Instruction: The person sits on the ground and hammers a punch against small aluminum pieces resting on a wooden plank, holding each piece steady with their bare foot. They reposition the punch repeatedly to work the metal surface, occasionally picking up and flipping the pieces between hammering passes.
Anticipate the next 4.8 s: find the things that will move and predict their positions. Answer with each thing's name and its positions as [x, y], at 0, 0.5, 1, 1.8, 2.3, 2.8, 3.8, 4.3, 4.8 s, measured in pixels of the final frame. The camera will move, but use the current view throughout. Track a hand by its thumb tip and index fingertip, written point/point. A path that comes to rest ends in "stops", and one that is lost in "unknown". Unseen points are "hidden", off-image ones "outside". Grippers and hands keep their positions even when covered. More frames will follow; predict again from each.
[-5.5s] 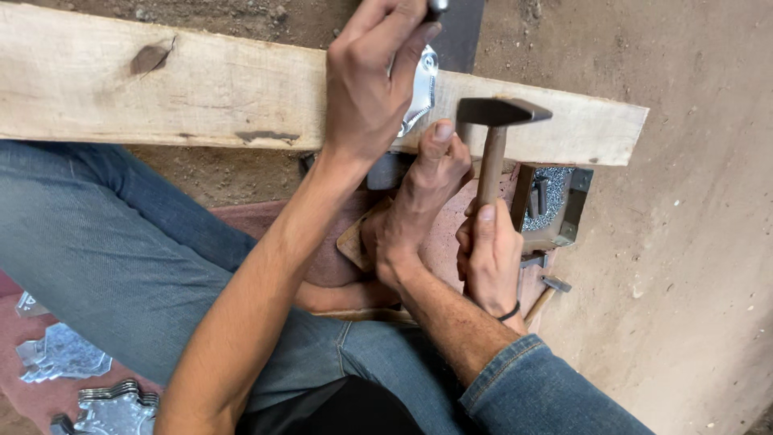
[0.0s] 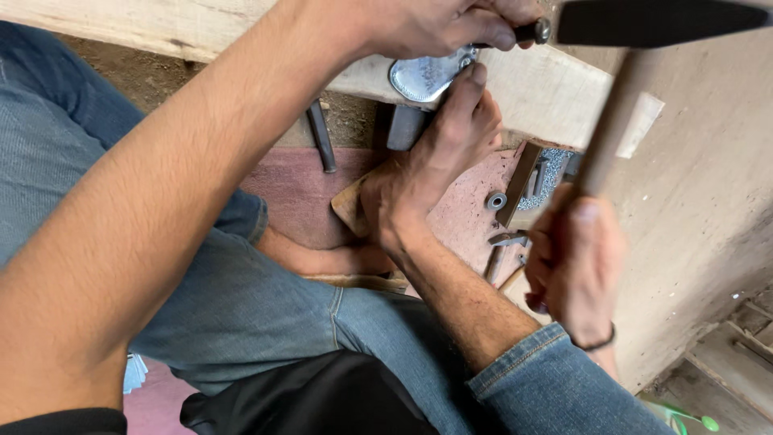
large hammer with red-ended wooden handle: [600, 151] [577, 144] [496, 154] [489, 160] [500, 160] [735, 204] [610, 154] [680, 179] [576, 143]
steel punch: [513, 35] outside outside outside [513, 3] [519, 5] hidden hidden hidden
shiny V-shaped aluminum piece: [429, 70] [429, 70] [457, 0] [493, 52] stops
right hand: [479, 78]/[437, 121] [492, 63]/[439, 115] [483, 186]/[470, 198] [465, 197]/[471, 185] [478, 199]/[475, 200] [643, 227]/[605, 216] [589, 198]/[568, 203] [611, 206]/[583, 207] [558, 197]/[546, 211]

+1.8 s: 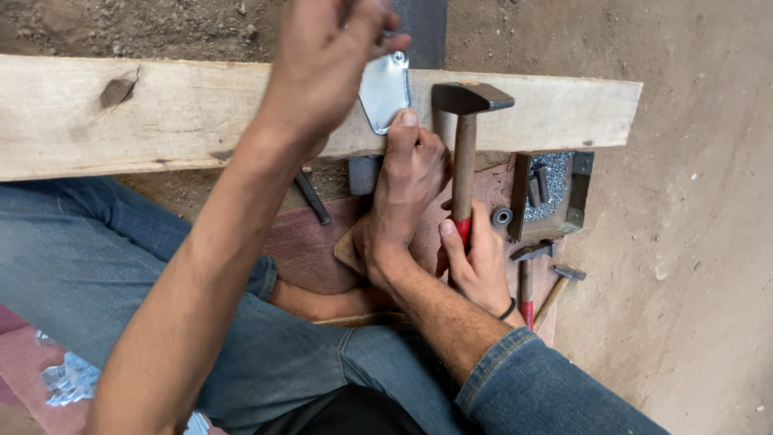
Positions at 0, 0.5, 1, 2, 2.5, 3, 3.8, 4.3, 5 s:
large hammer with red-ended wooden handle: [463, 181] [475, 179] [653, 176] [548, 153] [615, 161] [524, 149] [530, 177] [558, 162] [599, 175]
steel punch: [380, 24] [427, 52] [430, 53] hidden hidden hidden [423, 80] [433, 88] [437, 92]
left hand: [383, 0]/[385, 21] [420, 61]/[433, 39] [421, 58]/[438, 35] unknown
right hand: [447, 220]/[453, 208] [462, 219]/[463, 220] [572, 217]/[546, 213] [538, 199]/[529, 206] [557, 201]/[540, 207] [518, 203]/[518, 218] [532, 223]/[508, 235] [555, 222]/[529, 232] [571, 232]/[542, 237]

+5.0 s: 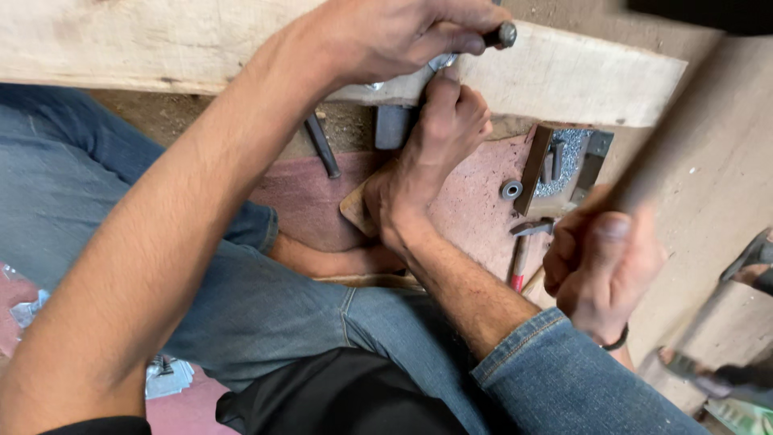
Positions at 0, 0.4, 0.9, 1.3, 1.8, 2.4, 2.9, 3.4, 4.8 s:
large hammer with red-ended wooden handle: [658, 157] [657, 174] [508, 146] [453, 216] [450, 210] [455, 212] [472, 206] [518, 152] [575, 116]
steel punch: [486, 40] [481, 44] [442, 43] hidden hidden hidden outside outside [487, 13]
shiny V-shaped aluminum piece: [429, 63] [429, 63] [429, 63] [373, 17] [366, 5] [421, 17] [444, 47] stops
left hand: [477, 46]/[500, 30] [469, 54]/[488, 43] [437, 49]/[460, 32] [407, 121]/[405, 115] [405, 89]/[392, 98] [453, 78]/[433, 83] outside [468, 11]/outside [475, 25]/[497, 8]
right hand: [616, 215]/[576, 217] [572, 207]/[545, 210] [506, 208]/[509, 208] [447, 242]/[457, 245] [449, 237]/[457, 235] [454, 240]/[461, 232] [465, 214]/[469, 214] [510, 184]/[491, 186] [576, 160]/[545, 173]

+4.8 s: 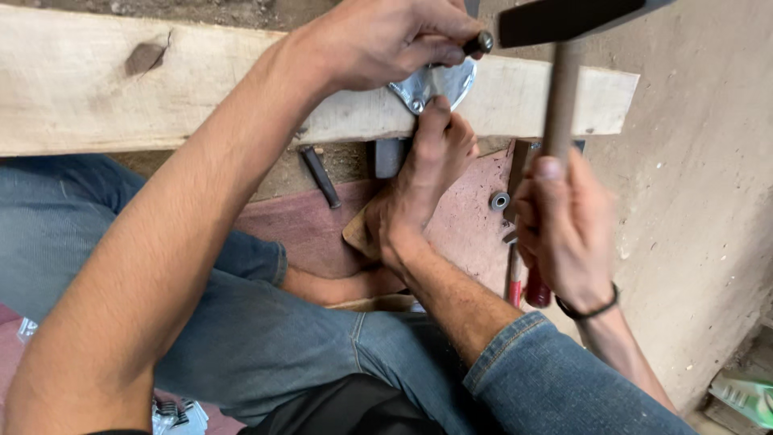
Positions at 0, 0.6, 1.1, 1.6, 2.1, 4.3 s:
large hammer with red-ended wooden handle: [557, 133] [590, 142] [549, 144] [630, 171] [600, 151] [611, 185]
steel punch: [466, 48] [470, 57] [470, 61] [471, 67] [470, 48] [470, 83]
left hand: [457, 60]/[475, 44] [465, 62]/[470, 56] [468, 74]/[462, 71] [468, 72]/[460, 71] [461, 52]/[454, 57] [457, 90]/[455, 88]
right hand: [563, 172]/[536, 185] [577, 175]/[546, 186] [564, 181]/[538, 192] [591, 186]/[562, 192] [577, 185]/[550, 193] [449, 119]/[439, 132]

